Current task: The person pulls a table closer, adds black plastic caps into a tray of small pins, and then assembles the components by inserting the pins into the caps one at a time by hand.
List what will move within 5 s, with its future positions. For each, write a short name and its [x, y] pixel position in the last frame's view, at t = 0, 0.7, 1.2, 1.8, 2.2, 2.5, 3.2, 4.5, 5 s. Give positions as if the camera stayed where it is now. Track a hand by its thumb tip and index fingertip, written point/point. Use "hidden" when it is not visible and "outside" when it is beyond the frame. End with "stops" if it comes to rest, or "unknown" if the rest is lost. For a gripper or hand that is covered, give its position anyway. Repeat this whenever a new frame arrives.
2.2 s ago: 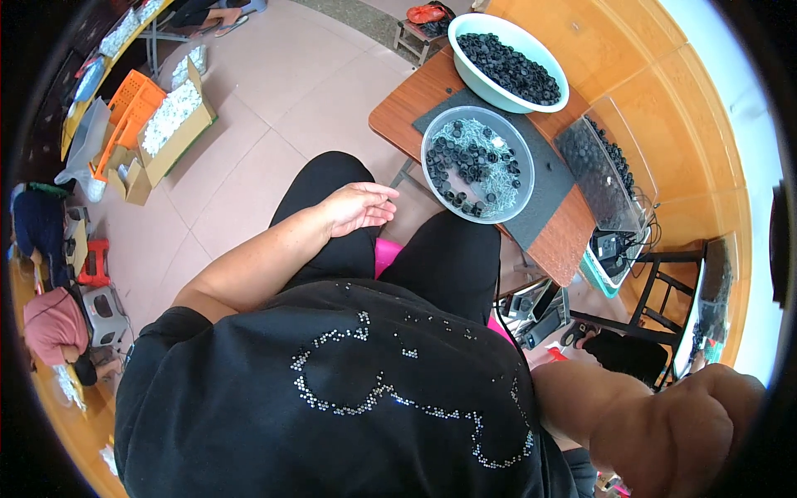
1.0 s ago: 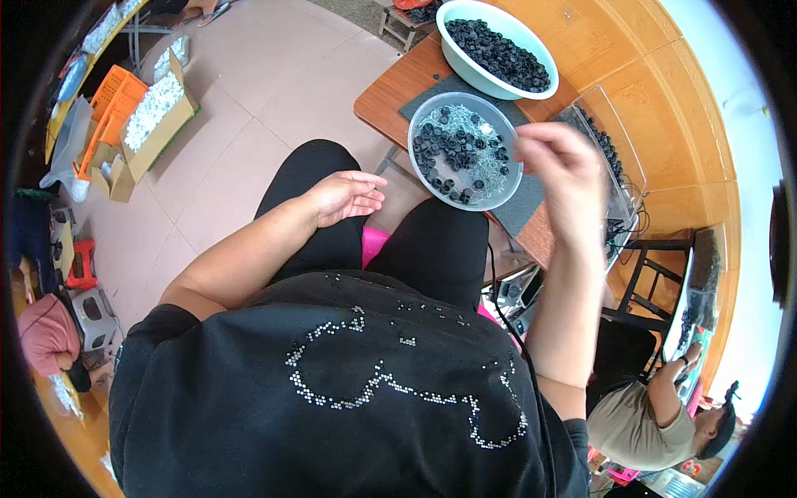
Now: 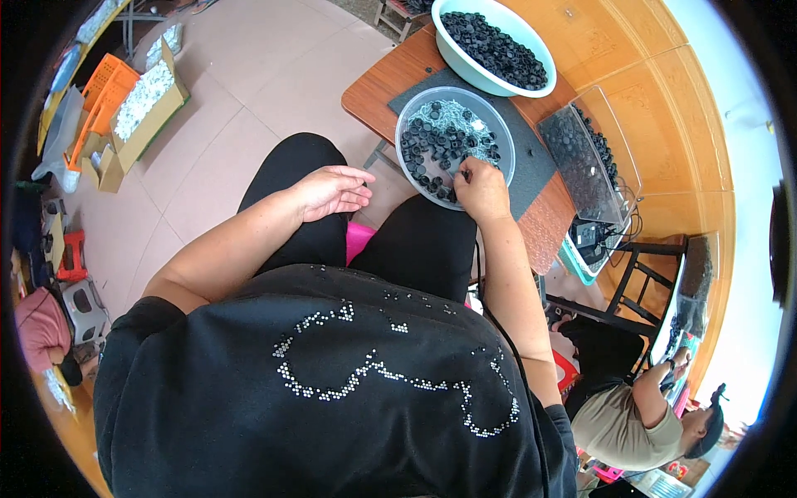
small black plastic cap: [466, 176] hidden hidden [450, 179] [442, 183] [441, 190] [442, 183] hidden hidden
left hand: [363, 177]/[375, 177] [408, 200]/[419, 204] [432, 192]/[449, 202] [443, 166]/[453, 174] [439, 172]/[449, 172] [441, 178]/[448, 177] [438, 174]/[448, 175] [440, 177]/[439, 166] [456, 161]/[457, 152]
right hand: [466, 173]/[467, 168] [437, 200]/[441, 198] [438, 207]/[444, 205] [474, 185]/[478, 184] [455, 188]/[455, 183] [457, 193]/[457, 189] [448, 191]/[452, 180] [491, 179]/[495, 172] [492, 179]/[498, 172]

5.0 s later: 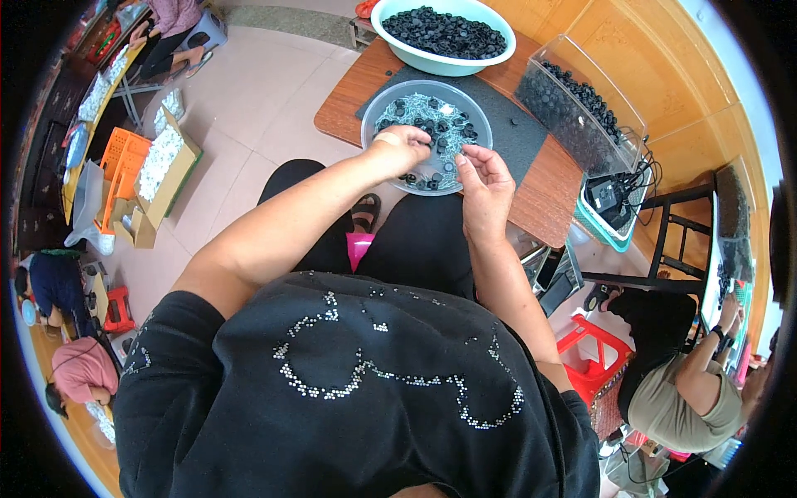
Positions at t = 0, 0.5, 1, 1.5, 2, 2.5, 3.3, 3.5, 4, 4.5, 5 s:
small black plastic cap: hidden [438, 162] [437, 164] [437, 164] [440, 164] [437, 165] [437, 165] [436, 165] [434, 166] [426, 173] [421, 179]
small black plastic cap: hidden [429, 154] [427, 160] [428, 158] [426, 158] [430, 160] [431, 160] [430, 159] [428, 160] [424, 166] [420, 176]
left hand: [431, 149]/[432, 142] [421, 144]/[429, 143] [421, 148]/[436, 152] [421, 146]/[440, 150] [420, 146]/[439, 148] [423, 150]/[442, 151] [421, 147]/[439, 152] [422, 145]/[440, 151] [421, 144]/[439, 152] [418, 148]/[430, 157] [416, 157]/[431, 167]
right hand: [461, 156]/[466, 147] [440, 168]/[446, 156] [439, 168]/[446, 158] [439, 169]/[445, 158] [442, 168]/[447, 156] [439, 168]/[446, 159] [439, 171]/[448, 160] [441, 171]/[450, 161] [440, 174]/[448, 162] [426, 178]/[438, 158] [416, 187]/[425, 166]

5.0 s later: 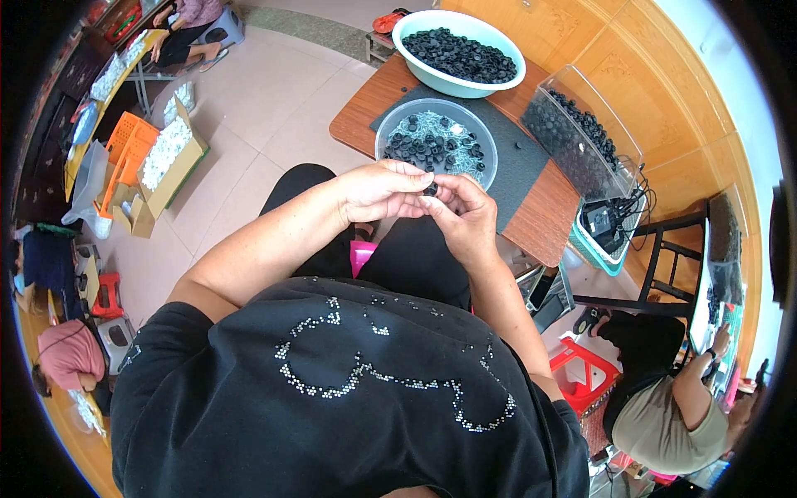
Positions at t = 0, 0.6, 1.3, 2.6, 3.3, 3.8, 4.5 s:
left hand: [428, 170]/[440, 180] [432, 169]/[444, 185] [427, 180]/[436, 197] [424, 177]/[440, 185] [425, 181]/[440, 187] [421, 179]/[432, 179] [421, 177]/[434, 178]
right hand: [426, 197]/[435, 178] [431, 195]/[440, 183] [426, 202]/[440, 194] [430, 200]/[436, 182] [429, 203]/[437, 188] stops

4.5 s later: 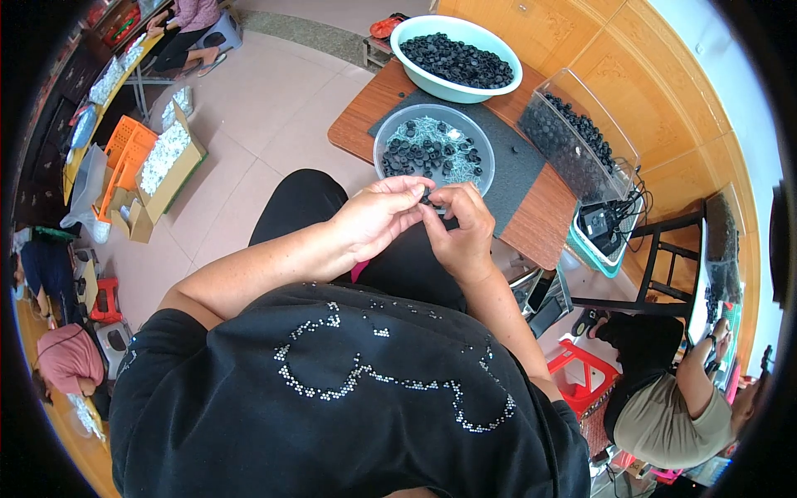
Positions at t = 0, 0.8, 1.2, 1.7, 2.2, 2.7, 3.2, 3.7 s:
small black plastic cap: [427, 200] [425, 206] [423, 211] [421, 218] [420, 216] [419, 219] [419, 216] [423, 213]
small black plastic cap: [425, 195] [423, 203] [421, 209] [419, 217] [417, 215] [416, 218] [416, 214] [419, 212]
left hand: [421, 183]/[434, 184] [421, 188]/[429, 194] [419, 193]/[427, 200] [418, 205]/[421, 206] [419, 204]/[423, 207] [419, 203]/[428, 211] [418, 200]/[429, 206] [418, 195]/[433, 203]
right hand: [430, 203]/[440, 195] [423, 213]/[435, 193] [421, 218]/[434, 202] [417, 226]/[433, 213] [418, 225]/[433, 211] [417, 228]/[435, 212] [420, 225]/[431, 204] [423, 222]/[436, 203]

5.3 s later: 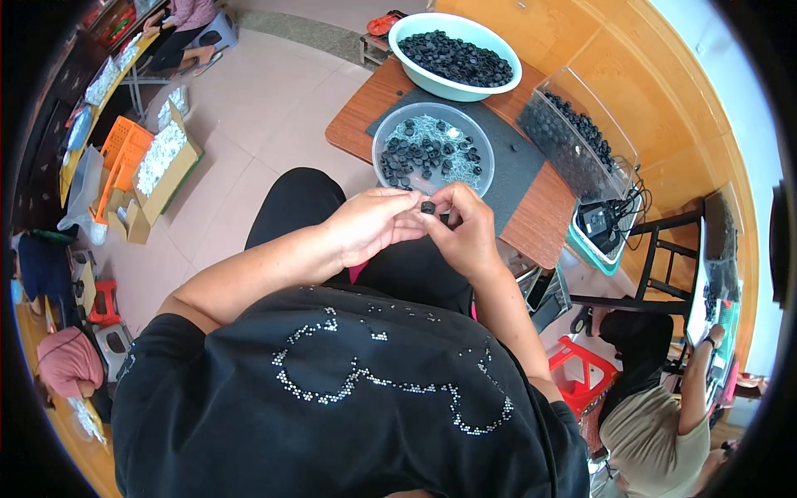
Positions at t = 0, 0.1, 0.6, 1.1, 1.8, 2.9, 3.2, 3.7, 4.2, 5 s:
small black plastic cap: [428, 208] [432, 207] [449, 198] [430, 203] hidden [426, 196] [428, 199] [431, 204] [430, 204] [425, 209]
left hand: [417, 191]/[435, 201] [417, 185]/[434, 194] [414, 188]/[429, 189] [421, 192]/[433, 194] [430, 201]/[427, 219] [421, 173]/[423, 206] [426, 180]/[425, 214] [430, 180]/[427, 213] [429, 180]/[428, 210] [427, 186]/[422, 216]
right hand: [426, 215]/[441, 201] [429, 212]/[444, 198] [444, 203]/[457, 186] [431, 208]/[432, 188] [431, 213]/[430, 202] [439, 207]/[439, 181] [436, 200]/[433, 190] [443, 199]/[441, 193] [443, 197]/[441, 190] [428, 213]/[435, 200]

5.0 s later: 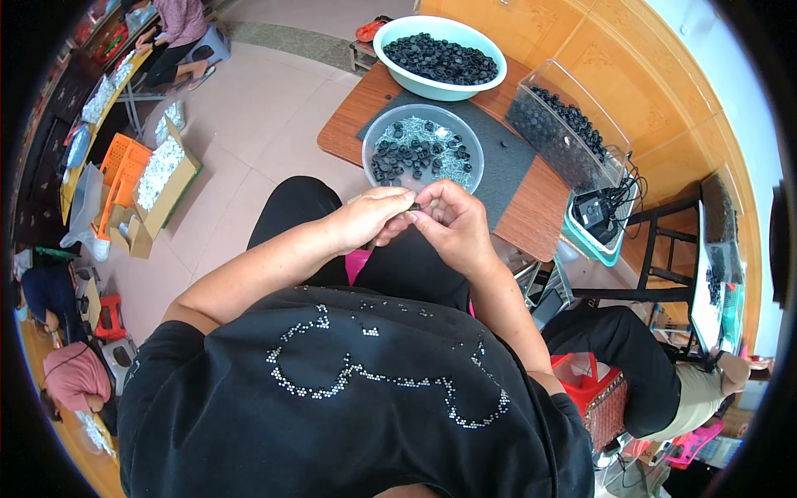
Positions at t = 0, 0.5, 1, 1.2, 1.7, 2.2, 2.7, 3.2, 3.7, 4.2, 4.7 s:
left hand: [415, 184]/[412, 213] [423, 182]/[434, 211] [424, 195]/[413, 226] [422, 193]/[413, 222] [418, 190]/[410, 218] [417, 202]/[400, 229] [414, 217]/[415, 221] [413, 203]/[420, 212] [415, 200]/[428, 209] [413, 184]/[423, 205] [415, 175]/[419, 209]
right hand: [418, 210]/[425, 197] [435, 193]/[432, 188] [431, 202]/[423, 202] [429, 199]/[422, 197] [429, 208]/[426, 192] [428, 221]/[426, 209] [425, 223]/[423, 209] [420, 223]/[427, 210] [415, 222]/[422, 208] [425, 207]/[425, 195] [428, 200]/[424, 187]

